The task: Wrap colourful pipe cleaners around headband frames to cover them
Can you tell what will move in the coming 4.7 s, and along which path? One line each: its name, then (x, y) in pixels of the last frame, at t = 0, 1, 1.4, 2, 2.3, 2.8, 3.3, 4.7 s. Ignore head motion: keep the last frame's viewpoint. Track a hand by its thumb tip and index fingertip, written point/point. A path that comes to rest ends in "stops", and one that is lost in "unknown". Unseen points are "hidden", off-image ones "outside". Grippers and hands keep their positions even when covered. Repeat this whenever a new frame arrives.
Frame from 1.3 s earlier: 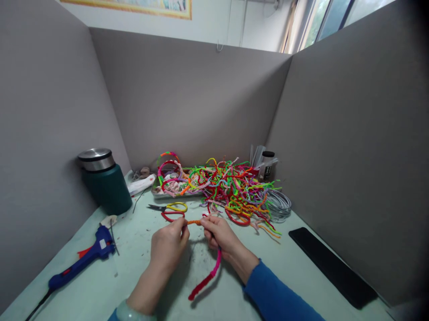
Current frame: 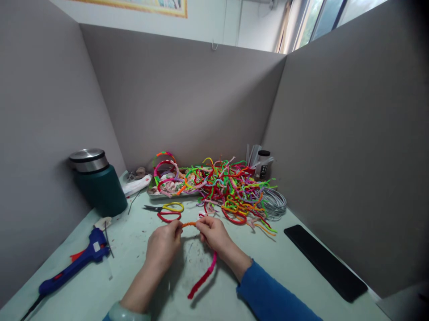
partly wrapped multicolour headband: (193, 224) (199, 225) (197, 227) (200, 229) stops
light pink pipe cleaner: hidden (210, 209) (210, 209) (206, 207) (191, 215) (163, 235) (178, 225) (187, 220)
left hand: (180, 229)/(182, 231) (182, 228)/(182, 232) (182, 230)/(182, 233) (185, 231)/(186, 234) (181, 219)/(186, 222) (162, 212)/(162, 205) (149, 207)/(153, 207) (185, 225)/(188, 223)

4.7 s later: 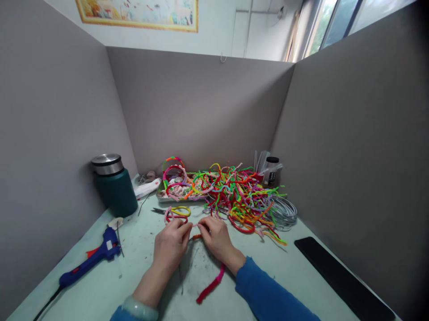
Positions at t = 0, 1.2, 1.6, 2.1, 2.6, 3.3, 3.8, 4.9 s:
light pink pipe cleaner: (194, 225) (206, 199) (210, 199) (209, 202) (210, 198) (208, 199) (214, 196) (207, 200)
left hand: (192, 229)/(195, 228) (184, 223)/(186, 225) (193, 233)/(198, 233) (189, 218)/(193, 229) (195, 224)/(196, 236) (199, 232)/(201, 237) (198, 230)/(197, 236) (203, 238)/(203, 247)
right hand: (201, 225)/(199, 227) (228, 202)/(222, 202) (194, 230)/(191, 230) (205, 217)/(205, 226) (204, 218)/(204, 226) (200, 221)/(196, 225) (203, 218)/(200, 221) (208, 220)/(202, 208)

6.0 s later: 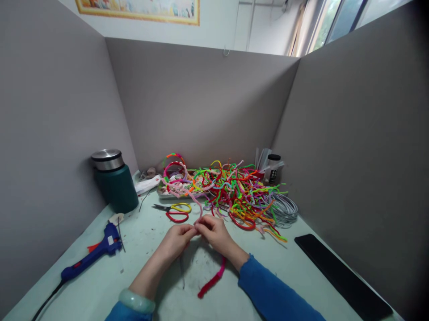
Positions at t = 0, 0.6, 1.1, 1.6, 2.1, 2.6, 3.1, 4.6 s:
partly wrapped multicolour headband: (216, 278) (216, 278) (216, 278) (216, 278) (201, 233) (200, 228) (218, 253) (215, 235)
light pink pipe cleaner: (199, 204) (205, 201) (211, 199) (207, 200) (210, 199) (209, 197) (202, 200) (196, 203)
left hand: (200, 227)/(197, 237) (197, 226)/(197, 235) (198, 225)/(195, 236) (198, 224)/(194, 234) (192, 231)/(191, 234) (190, 229)/(193, 229) (197, 230)/(195, 238) (203, 231)/(205, 233)

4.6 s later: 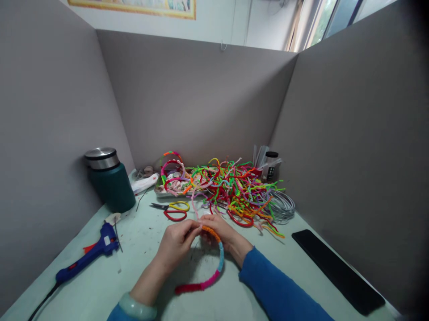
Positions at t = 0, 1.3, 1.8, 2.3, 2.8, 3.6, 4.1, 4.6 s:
partly wrapped multicolour headband: (212, 233) (205, 219) (200, 214) (215, 251) (217, 257) (215, 258) (216, 256) (214, 259)
light pink pipe cleaner: (194, 202) (184, 251) (176, 258) (189, 277) stops
left hand: (201, 229)/(203, 231) (192, 218)/(190, 220) (186, 215)/(185, 221) (197, 228)/(192, 232) (196, 232)/(195, 231) (190, 232)/(192, 232) (192, 231)/(196, 228) (192, 229)/(195, 231)
right hand: (198, 222)/(200, 227) (199, 270)/(190, 276) (201, 308)/(183, 319) (194, 227)/(196, 228) (195, 230)/(196, 230) (197, 230)/(196, 230) (198, 228)/(196, 229) (196, 231)/(192, 230)

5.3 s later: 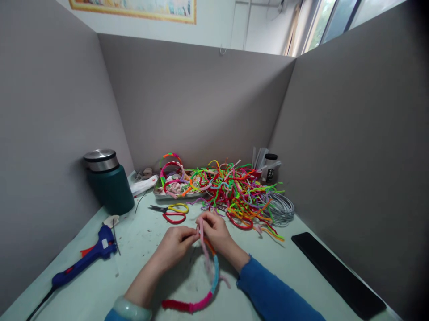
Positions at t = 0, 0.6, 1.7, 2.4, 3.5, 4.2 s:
partly wrapped multicolour headband: (212, 251) (213, 242) (213, 253) (215, 258) stops
light pink pipe cleaner: (206, 256) (224, 206) (203, 199) (202, 194) (207, 203) (196, 233)
left hand: (199, 235)/(200, 243) (200, 233)/(202, 231) (191, 226)/(192, 225) (192, 227)/(193, 226) (192, 227)/(195, 226) (196, 228)/(194, 238)
right hand: (200, 220)/(198, 225) (200, 217)/(203, 226) (194, 225)/(194, 226) (196, 225)/(196, 227) (199, 227)/(197, 229) (197, 230)/(196, 230)

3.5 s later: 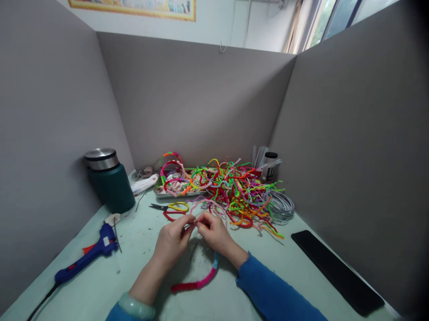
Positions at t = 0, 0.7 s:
light pink pipe cleaner: (207, 202) (196, 231)
left hand: (192, 226)/(195, 224) (196, 226)/(195, 236)

